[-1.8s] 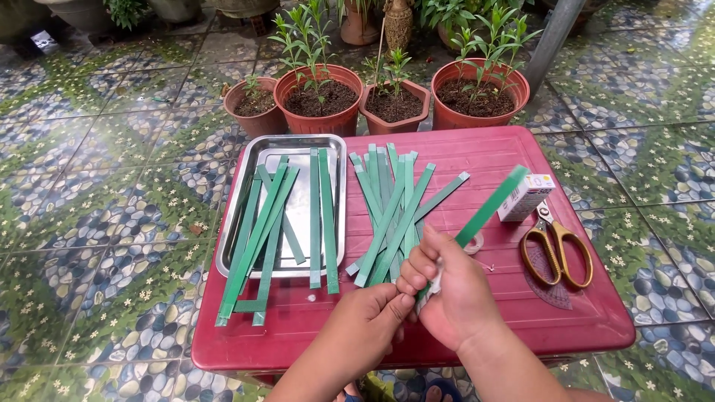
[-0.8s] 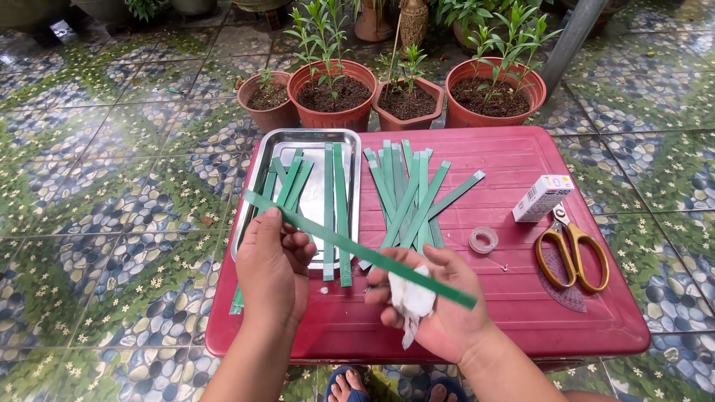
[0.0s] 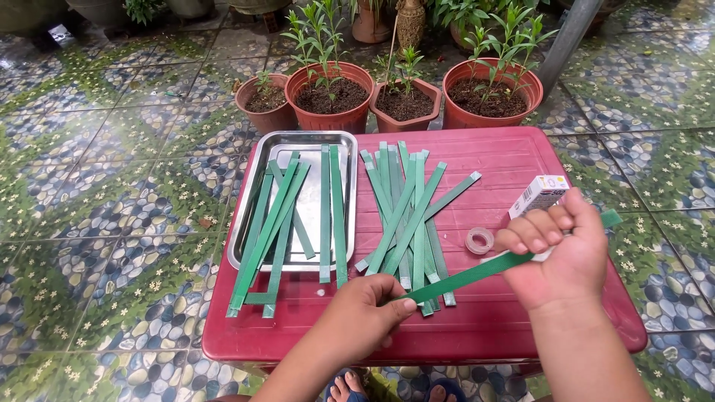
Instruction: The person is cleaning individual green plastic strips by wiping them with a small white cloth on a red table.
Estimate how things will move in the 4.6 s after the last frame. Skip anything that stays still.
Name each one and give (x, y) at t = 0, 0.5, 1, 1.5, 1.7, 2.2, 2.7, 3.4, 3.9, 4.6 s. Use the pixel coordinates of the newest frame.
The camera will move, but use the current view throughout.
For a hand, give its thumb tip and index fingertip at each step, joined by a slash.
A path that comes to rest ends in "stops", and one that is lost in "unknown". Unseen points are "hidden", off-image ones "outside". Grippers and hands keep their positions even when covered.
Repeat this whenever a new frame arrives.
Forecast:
small white cloth: (543, 254) (530, 256) (518, 262) (533, 263) (520, 266) (482, 253) (480, 258) (475, 262) (449, 262) (442, 296)
green plastic strip: (505, 260) (492, 262) (502, 259) (502, 265) (499, 266) (423, 191) (386, 224) (373, 223) stops
green plastic strip: (265, 231) (265, 231) (265, 231) (265, 231) (265, 231) (265, 231) (265, 231) (270, 221) (464, 222) (492, 257)
left hand: (412, 303)/(401, 313) (395, 289)/(398, 305) (400, 295)/(400, 313) (397, 290)/(399, 314) (398, 289)/(398, 312) (381, 262)/(369, 293) (379, 259)/(368, 234) (254, 249)/(248, 243) (404, 280)/(407, 291) (411, 300)/(398, 321)
right hand: (566, 188)/(566, 227) (554, 193)/(554, 229) (540, 196)/(538, 235) (555, 202)/(558, 239) (541, 210)/(543, 246) (503, 210)/(491, 222) (486, 223)/(482, 228) (480, 232)/(478, 232) (452, 226)/(441, 224) (452, 230)/(458, 267)

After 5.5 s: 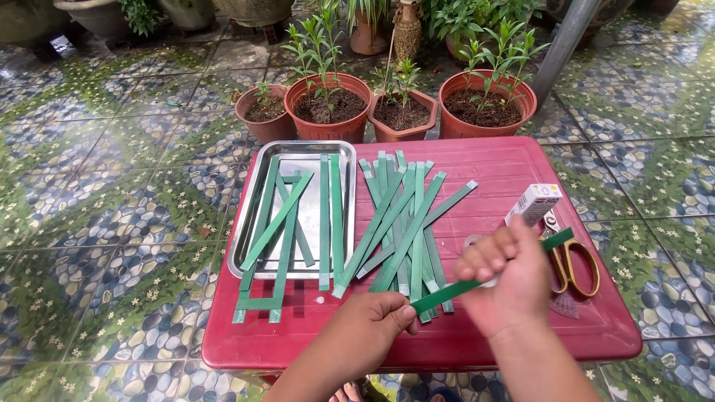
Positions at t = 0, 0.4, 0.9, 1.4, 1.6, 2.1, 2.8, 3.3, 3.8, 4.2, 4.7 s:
small white cloth: (489, 281) (513, 268) (448, 274) (499, 278) (486, 286) (511, 274) (430, 313) (443, 303) (454, 283) (414, 332) (418, 334)
green plastic strip: (487, 272) (489, 273) (468, 231) (488, 271) (491, 270) (490, 274) (496, 261) (496, 259) (483, 194) (431, 333) (445, 306)
left hand: (411, 309)/(412, 335) (411, 308)/(414, 335) (396, 283)/(416, 308) (408, 312)/(411, 335) (409, 313)/(413, 335) (407, 313)/(409, 338) (416, 309)/(415, 336) (414, 308)/(405, 326) (358, 274)/(358, 261) (369, 281)/(356, 265) (395, 274)/(407, 278)
right hand: (516, 216)/(508, 253) (542, 202)/(541, 242) (462, 233)/(446, 247) (515, 213)/(521, 249) (509, 218)/(509, 256) (537, 208)/(534, 245) (437, 247)/(441, 285) (454, 237)/(451, 272) (478, 240)/(435, 239) (405, 274)/(374, 310) (436, 242)/(444, 280)

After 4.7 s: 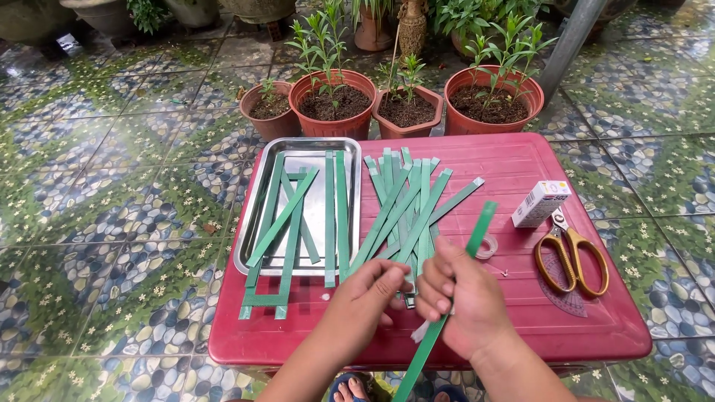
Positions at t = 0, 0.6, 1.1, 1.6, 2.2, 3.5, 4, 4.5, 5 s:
small white cloth: (422, 329) (494, 275) (510, 274) (510, 275) (456, 297) (440, 305) (437, 306) (443, 304) (479, 273)
green plastic strip: (449, 301) (496, 276) (492, 277) (495, 275) (494, 261) (486, 258) (486, 256) (485, 253) (428, 227)
left hand: (399, 270)/(410, 274) (430, 318)/(425, 347) (423, 311)/(415, 338) (420, 307)/(412, 338) (419, 304)/(417, 333) (420, 311)/(420, 337) (424, 308)/(421, 340) (422, 309)/(425, 335) (398, 263)/(386, 236)
right hand: (440, 238)/(448, 276) (540, 203)/(529, 237) (541, 206)/(530, 241) (538, 205)/(531, 240) (477, 224)/(470, 261) (448, 233)/(448, 268) (444, 235)/(445, 271) (445, 233)/(447, 265) (494, 223)/(483, 239)

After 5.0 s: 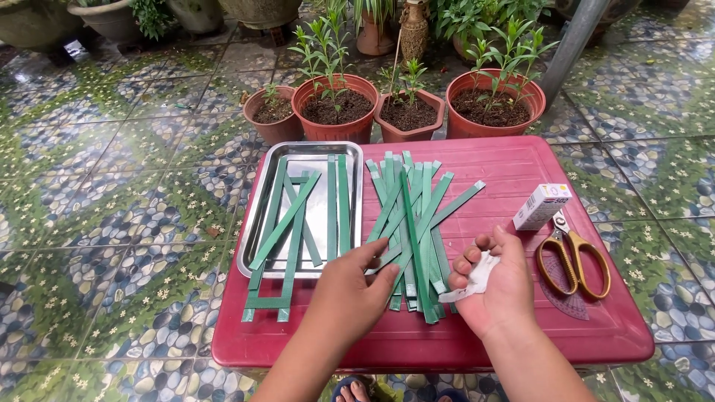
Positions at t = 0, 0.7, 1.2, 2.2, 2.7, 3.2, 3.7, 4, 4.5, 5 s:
small white cloth: (478, 276) (477, 278) (468, 279) (459, 278) (459, 280) (461, 280) (460, 274) (459, 271) (461, 264) (458, 296)
green plastic strip: (414, 243) (414, 243) (414, 243) (414, 243) (414, 243) (414, 243) (428, 233) (430, 232) (394, 236) (397, 236)
green plastic strip: (285, 220) (281, 224) (367, 202) (400, 229) (339, 198) (356, 208) (382, 221) (386, 220) (387, 221) (455, 292)
left hand: (397, 267)/(386, 239) (269, 253)/(264, 226) (356, 254)/(350, 245) (389, 279)/(389, 261) (342, 251)/(339, 238) (355, 258)/(351, 244) (377, 274)/(376, 258) (382, 275)/(379, 260) (382, 277)/(381, 261) (421, 328)/(423, 341)
right hand: (493, 226)/(482, 242) (480, 240)/(479, 248) (475, 241)/(468, 246) (465, 241)/(450, 240) (464, 244)/(452, 243) (465, 243)/(454, 242) (428, 275)/(450, 277) (434, 277)/(450, 269) (431, 258)/(435, 271) (459, 228)/(458, 253)

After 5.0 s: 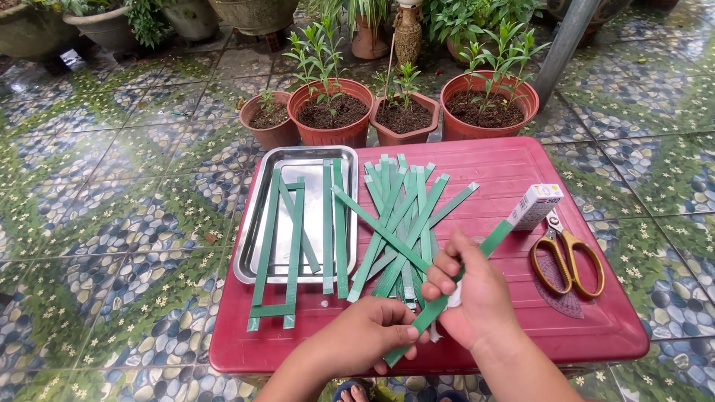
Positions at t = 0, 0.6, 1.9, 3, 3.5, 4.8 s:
small white cloth: (454, 296) (452, 300) (496, 279) (476, 287) (479, 287) hidden
green plastic strip: (449, 293) (469, 276) (471, 284) (478, 273) (483, 273) (406, 317)
left hand: (418, 329)/(419, 342) (413, 319)/(419, 338) (407, 309)/(406, 330) (414, 303)/(415, 334) (416, 302)/(415, 336) (399, 276)/(388, 305)
right hand: (453, 229)/(453, 253) (458, 234)/(459, 260) (515, 217)/(513, 243) (494, 219)/(496, 247) (496, 221)/(500, 252) (376, 324)/(403, 338)

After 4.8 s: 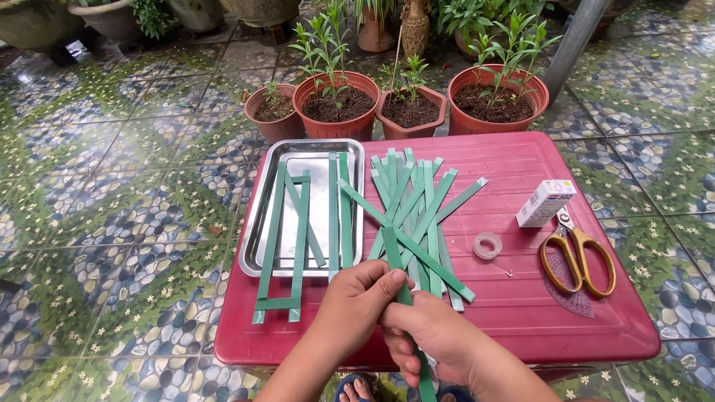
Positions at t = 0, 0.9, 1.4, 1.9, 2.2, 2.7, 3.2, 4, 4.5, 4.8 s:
small white cloth: hidden (451, 290) (481, 283) (465, 288) (467, 293) (469, 291) (467, 292) (449, 297) (442, 294) (482, 279)
green plastic strip: (409, 313) (458, 273) (481, 268) (478, 267) (482, 270) (484, 268) (484, 267) (479, 260) (486, 262) (487, 266)
left hand: (402, 272)/(391, 301) (423, 287)/(429, 283) (414, 304)/(415, 334) (414, 305)/(411, 336) (418, 307)/(413, 336) (418, 307)/(413, 336) (417, 305)/(412, 337) (407, 289)/(413, 331) (409, 301)/(416, 302) (408, 300)/(413, 306)
right hand: (379, 320)/(406, 335) (473, 224)/(460, 247) (532, 203)/(506, 231) (494, 211)/(489, 248) (493, 220)/(487, 254) (488, 220)/(487, 251) (488, 218)/(485, 252) (462, 225)/(459, 254) (454, 236)/(451, 257) (504, 215)/(501, 246)

